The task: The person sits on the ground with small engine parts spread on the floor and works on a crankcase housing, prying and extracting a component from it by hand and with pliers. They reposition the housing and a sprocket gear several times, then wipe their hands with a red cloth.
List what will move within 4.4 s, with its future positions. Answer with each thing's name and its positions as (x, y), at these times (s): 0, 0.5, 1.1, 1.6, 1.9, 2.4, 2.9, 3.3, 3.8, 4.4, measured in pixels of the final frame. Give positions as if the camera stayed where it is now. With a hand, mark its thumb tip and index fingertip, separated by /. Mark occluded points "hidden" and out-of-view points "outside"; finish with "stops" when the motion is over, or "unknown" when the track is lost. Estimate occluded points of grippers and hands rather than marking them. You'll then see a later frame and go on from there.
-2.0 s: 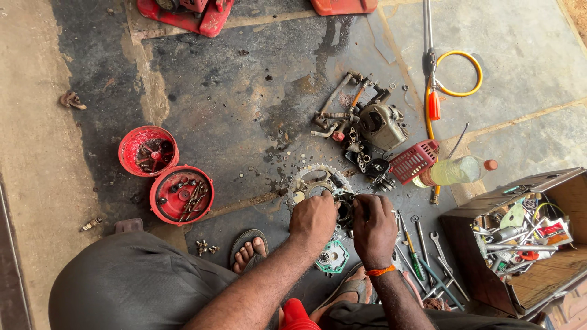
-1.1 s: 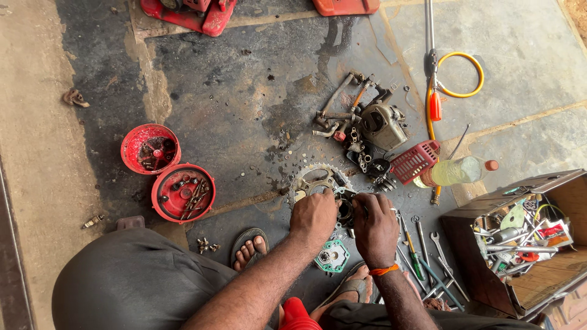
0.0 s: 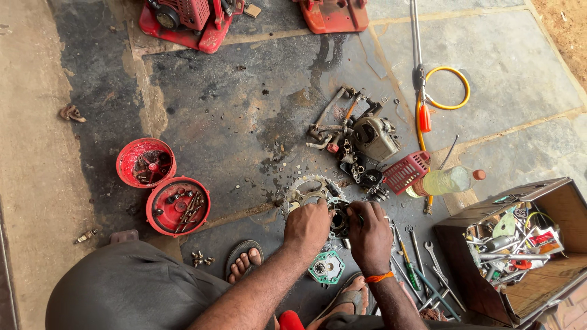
grey metal crankcase housing: (336, 218) (335, 219) (335, 220) (336, 212) (334, 210) (333, 209) (331, 210) (330, 209) (330, 206) (326, 214)
small green-handled scraper tool: hidden hidden hidden (383, 231) (377, 238) (372, 238) (367, 238) (362, 237) (344, 233) (344, 232)
left hand: (332, 214)/(318, 211) (330, 213)/(318, 211) (331, 213)/(317, 210) (328, 207)/(314, 201) (334, 209)/(312, 191) (348, 233)/(319, 176) (324, 236)/(333, 181) (332, 238)/(315, 182) (325, 238)/(320, 177) (332, 247)/(320, 180)
right hand: (349, 210)/(352, 208) (350, 210)/(354, 209) (348, 210)/(351, 210) (385, 208)/(384, 209) (376, 211)/(374, 215) (375, 220)/(376, 218) (370, 220)/(371, 212) (359, 230)/(355, 226) (346, 228)/(341, 233) (347, 227)/(343, 233)

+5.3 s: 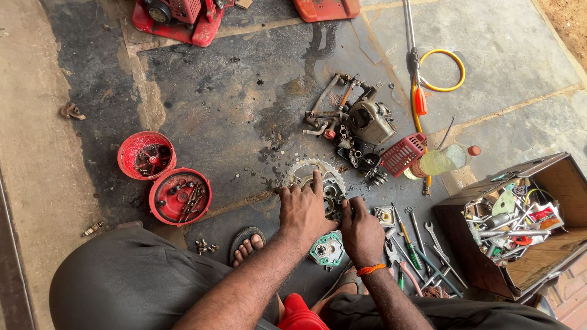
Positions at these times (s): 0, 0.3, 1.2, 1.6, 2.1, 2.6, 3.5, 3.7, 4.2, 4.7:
left hand: (341, 223)/(313, 168) (341, 225)/(313, 168) (343, 228)/(315, 167) (346, 233)/(317, 167) (336, 234)/(312, 167) (331, 227)/(308, 170) (334, 220)/(310, 169) (340, 216)/(304, 174) (329, 221)/(318, 166) (332, 219)/(313, 166)

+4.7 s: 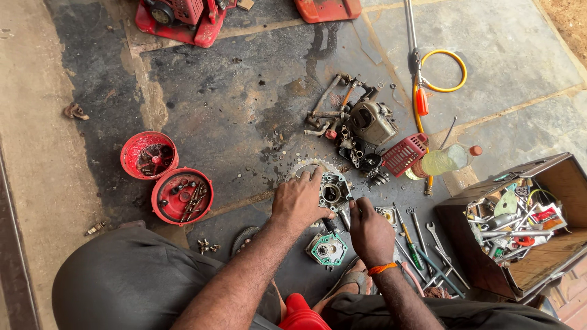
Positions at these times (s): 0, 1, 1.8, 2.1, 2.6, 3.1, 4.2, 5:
right hand: (347, 207)/(353, 214) (347, 209)/(355, 214) (347, 210)/(354, 215) (348, 208)/(355, 212) (348, 209)/(353, 210) (348, 214)/(352, 211) (348, 201)/(349, 199) (350, 200)/(352, 199)

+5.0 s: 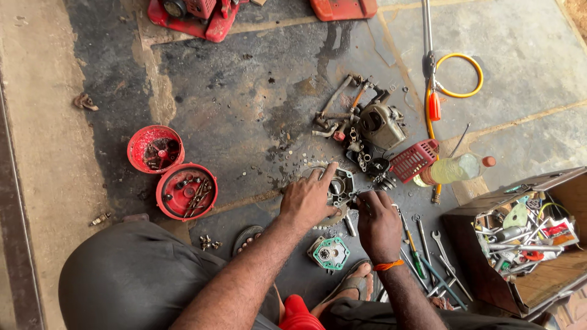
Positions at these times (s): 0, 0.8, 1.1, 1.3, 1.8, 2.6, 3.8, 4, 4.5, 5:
grey metal crankcase housing: (337, 186) (337, 187) (337, 187) (337, 186) (330, 192) (328, 189) (256, 170) stops
crankcase cover with green gasket: (330, 253) (330, 253) (330, 253) (330, 253) (330, 253) (330, 253) (330, 253) (330, 254) (341, 254) (359, 204)
left hand: (338, 216)/(331, 161) (335, 218)/(330, 160) (335, 216)/(330, 160) (338, 218)/(326, 163) (320, 190)/(293, 156) (334, 204)/(316, 158) (267, 179)/(243, 153) (259, 176)/(236, 172) (258, 123)/(253, 130) (292, 144)/(278, 144)
right hand: (355, 205)/(357, 204) (343, 211)/(345, 208) (343, 211)/(345, 210) (347, 210)/(349, 209) (341, 215)/(344, 213) (369, 229)/(373, 226) (351, 215)/(360, 220) (332, 239)/(341, 238) (343, 242)/(347, 235) (373, 204)/(370, 207)

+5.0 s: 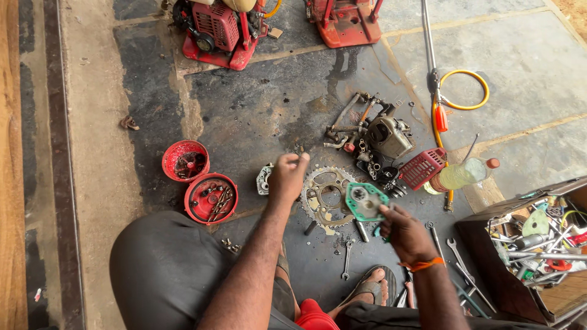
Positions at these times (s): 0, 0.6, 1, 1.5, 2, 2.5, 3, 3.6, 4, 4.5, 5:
crankcase cover with green gasket: (367, 202) (343, 201) stops
small green-handled scraper tool: hidden (382, 228) (370, 219) (360, 213) hidden hidden hidden hidden hidden (357, 214) hidden
left hand: (305, 153)/(292, 155) (351, 197)/(319, 169) (349, 229)/(337, 175) (340, 232)/(339, 177) (339, 233)/(339, 177) (339, 234)/(339, 178) (339, 233)/(341, 177) (343, 231)/(340, 176) (344, 230)/(340, 175) (348, 232)/(340, 175) (337, 243)/(345, 182)
right hand: (383, 208)/(381, 211) (380, 206)/(375, 208) (371, 209)/(367, 211) (359, 207)/(355, 210) (359, 208)/(356, 211) (359, 208)/(356, 211) (357, 212)/(356, 210) (358, 215)/(361, 214) stops

